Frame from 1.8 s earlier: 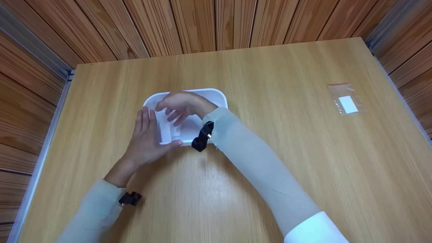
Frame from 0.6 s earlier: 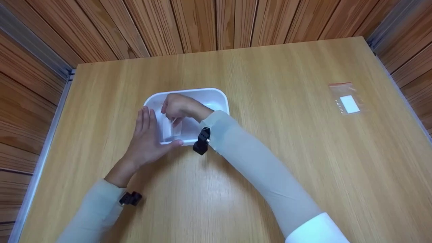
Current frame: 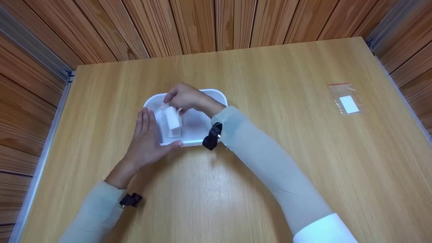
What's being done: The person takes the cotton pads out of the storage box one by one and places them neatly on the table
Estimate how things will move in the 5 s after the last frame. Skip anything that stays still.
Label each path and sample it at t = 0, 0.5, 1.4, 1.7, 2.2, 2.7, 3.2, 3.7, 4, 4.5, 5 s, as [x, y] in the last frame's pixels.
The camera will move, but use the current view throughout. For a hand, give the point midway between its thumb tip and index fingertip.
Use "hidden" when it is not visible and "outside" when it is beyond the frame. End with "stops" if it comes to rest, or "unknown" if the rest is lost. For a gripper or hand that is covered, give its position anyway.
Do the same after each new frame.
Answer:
cotton pad in clear zip bag: [171, 116] [174, 113] [182, 111] [190, 110] [209, 106] [238, 101] [266, 97] [288, 94] [303, 93] [316, 96] [318, 102]
right hand: [171, 105] [174, 100] [184, 99] [190, 98] [210, 94] [238, 90] [267, 86] [289, 83] [303, 82] [317, 85] [316, 89]

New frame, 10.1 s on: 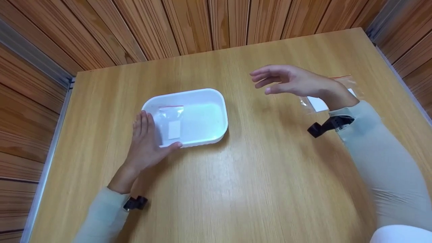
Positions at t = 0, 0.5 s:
right hand: [261, 84] [246, 79]

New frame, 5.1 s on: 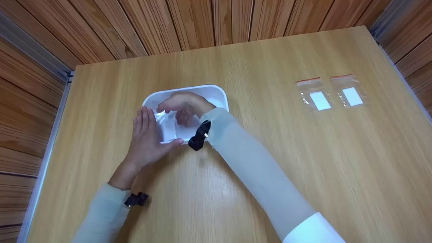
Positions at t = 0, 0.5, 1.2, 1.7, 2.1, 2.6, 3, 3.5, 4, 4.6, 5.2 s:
cotton pad in clear zip bag: [166, 126] [163, 124] [163, 124] [164, 124] [166, 122] [166, 118] [168, 115] [172, 112] [177, 108] [187, 103] [201, 97]
right hand: [165, 113] [164, 104] [163, 101] [162, 111] [170, 112] [170, 105] [174, 103] [177, 101] [182, 98] [191, 92] [203, 84]

